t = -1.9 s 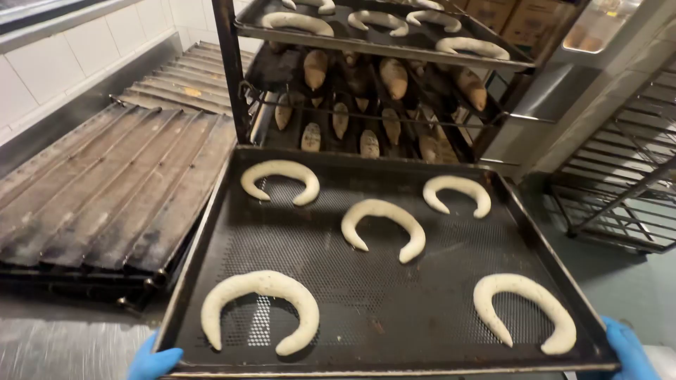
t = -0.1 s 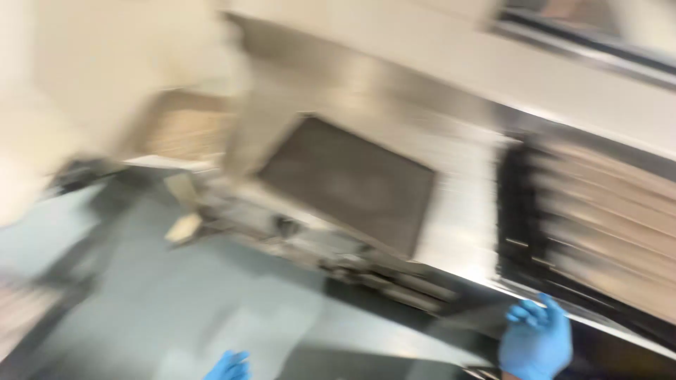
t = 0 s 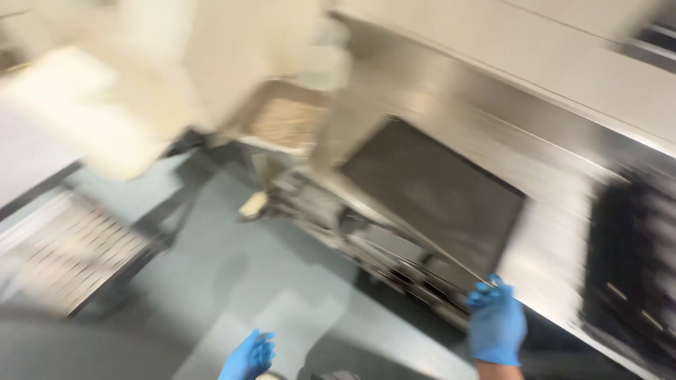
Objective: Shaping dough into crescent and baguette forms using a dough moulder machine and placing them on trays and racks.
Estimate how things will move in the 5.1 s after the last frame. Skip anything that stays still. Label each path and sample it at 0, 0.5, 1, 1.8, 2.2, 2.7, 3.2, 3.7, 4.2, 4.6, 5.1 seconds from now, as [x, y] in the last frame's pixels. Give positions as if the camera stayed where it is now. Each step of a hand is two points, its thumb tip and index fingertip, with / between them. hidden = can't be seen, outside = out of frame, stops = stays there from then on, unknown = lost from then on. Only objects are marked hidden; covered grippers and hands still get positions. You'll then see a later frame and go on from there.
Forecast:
rolled dough strip: hidden [101, 98] [101, 98] [109, 98] [95, 91] outside outside outside outside outside outside
left hand: [255, 329]/[270, 334] [97, 315]/[122, 310] [46, 356]/[74, 341] outside outside outside outside outside outside outside outside
right hand: [507, 289]/[493, 283] [225, 205]/[220, 209] [80, 152]/[90, 158] [112, 107]/[129, 109] [94, 77]/[96, 88] outside [8, 197]/[6, 183] [18, 187]/[10, 166] outside/[0, 134] [6, 172]/[7, 148] [13, 120]/[24, 100]

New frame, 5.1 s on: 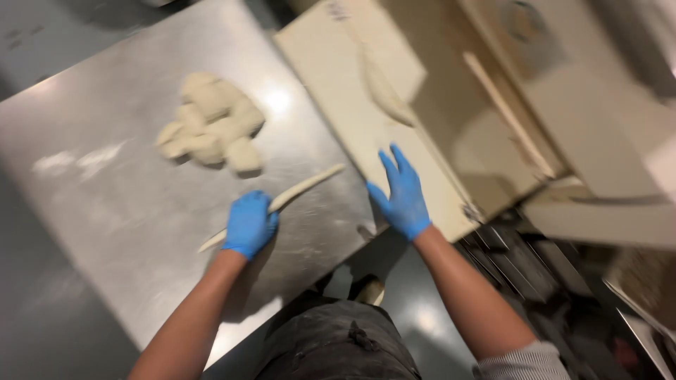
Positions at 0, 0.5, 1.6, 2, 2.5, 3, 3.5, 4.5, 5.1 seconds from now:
rolled dough strip: [277, 203] [406, 264] outside outside outside outside outside hidden hidden
rolled dough strip: [382, 93] [382, 93] [382, 93] [382, 93] [382, 93] [382, 93] [382, 93] [382, 93] [370, 87]
left hand: [280, 217]/[270, 202] [379, 264]/[380, 251] outside outside outside outside outside outside [303, 339]/[289, 329]
right hand: [371, 186]/[385, 154] outside outside outside outside outside outside [463, 269]/[458, 258] [371, 103]/[379, 97]

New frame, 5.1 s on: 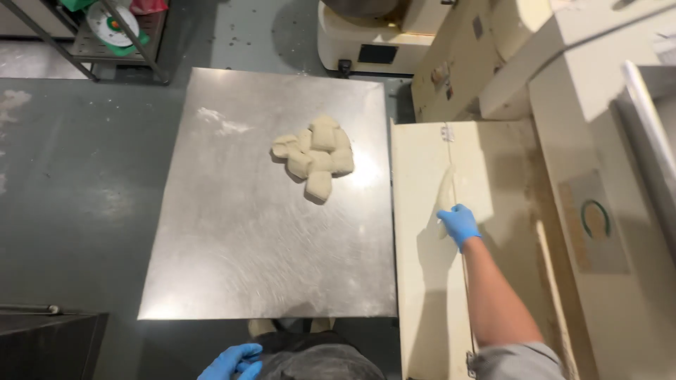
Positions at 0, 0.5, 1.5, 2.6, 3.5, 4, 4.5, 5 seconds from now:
rolled dough strip: [446, 197] [283, 209] [282, 215] [276, 232] [366, 325] outside hidden outside
left hand: [259, 361]/[254, 343] [261, 255]/[258, 248] [276, 228]/[249, 201] [258, 258]/[249, 215] [339, 309]/[337, 299] unknown
right hand: [440, 209]/[449, 209] [340, 225]/[350, 218] [316, 225]/[348, 198] [328, 242]/[355, 211] outside outside outside outside

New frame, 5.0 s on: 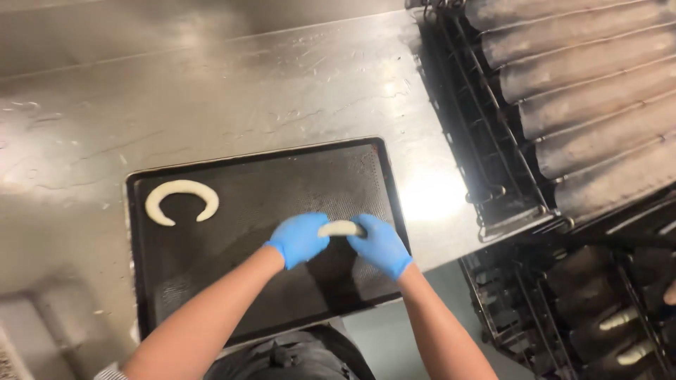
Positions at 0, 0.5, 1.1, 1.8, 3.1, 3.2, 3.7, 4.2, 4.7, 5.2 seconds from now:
rolled dough strip: [340, 228] [342, 168] [338, 162] [333, 171] stops
left hand: [325, 242]/[323, 239] [327, 175]/[322, 168] [314, 194]/[312, 193] outside unknown
right hand: [350, 243]/[352, 233] [351, 174]/[352, 165] [365, 198]/[355, 192] [279, 267]/[265, 249] outside outside outside outside unknown

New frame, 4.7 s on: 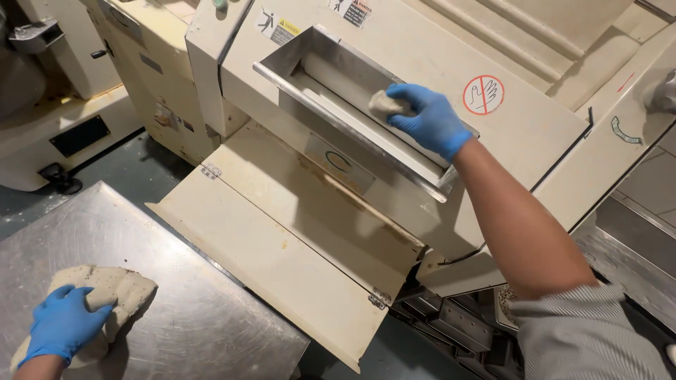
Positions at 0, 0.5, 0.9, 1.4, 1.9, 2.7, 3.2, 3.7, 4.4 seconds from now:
dough piece: hidden hidden [204, 358] [223, 343] [338, 202] hidden hidden hidden hidden
dough piece: hidden hidden [183, 330] [180, 339] [189, 337] hidden hidden [335, 298] [362, 137]
dough piece: [103, 290] [104, 307] [163, 317] [160, 321] [166, 321] hidden hidden hidden outside
left hand: [112, 304]/[87, 291] [108, 352]/[97, 343] [200, 371]/[198, 353] [213, 328]/[218, 325] [193, 310]/[165, 292] unknown
right hand: [390, 125]/[388, 97] [333, 286]/[330, 271] [226, 326]/[219, 352] [227, 340]/[228, 321] [349, 204]/[340, 191] [325, 306]/[322, 290] [278, 339]/[270, 332] [339, 298]/[322, 279] [351, 198]/[342, 171]

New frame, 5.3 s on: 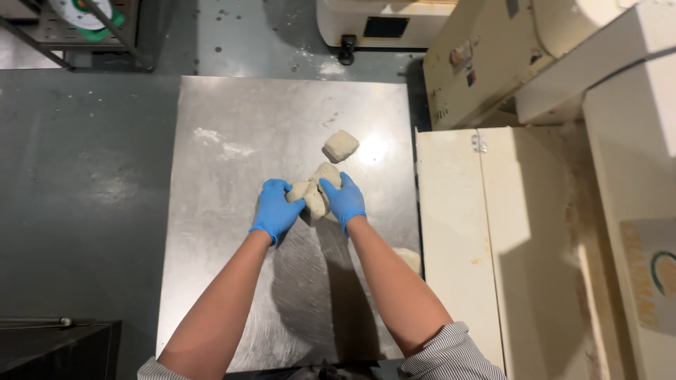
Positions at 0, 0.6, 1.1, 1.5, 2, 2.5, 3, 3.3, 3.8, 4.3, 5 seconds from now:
dough piece: hidden hidden hidden hidden hidden [474, 257] [433, 231] [396, 263] [298, 287] [303, 326] [299, 294]
dough piece: [407, 261] [407, 261] [407, 261] [407, 261] [338, 267] [269, 192] stops
pair of dough pieces: [304, 197] [316, 209] [302, 204] [256, 185] [245, 227] [291, 206] [262, 159] [258, 164] stops
pair of dough pieces: [328, 185] [363, 181] [362, 169] [370, 167] [377, 171] stops
left hand: [302, 201]/[286, 179] [324, 233]/[325, 209] [290, 214]/[293, 204] [267, 188]/[243, 177] [222, 215]/[245, 216] [299, 207]/[280, 193] [267, 158]/[245, 145] [328, 263]/[311, 223] [294, 274]/[289, 255] [294, 364]/[296, 321] [272, 288]/[241, 251]
right hand: [323, 184]/[340, 173] [365, 165]/[374, 156] [354, 145]/[361, 143] [373, 163]/[389, 152] [334, 252]/[342, 245] [405, 262]/[418, 252] [428, 252]/[435, 260] [389, 269]/[402, 266] [297, 258]/[307, 250] [313, 339]/[330, 301] [335, 283]/[370, 255]

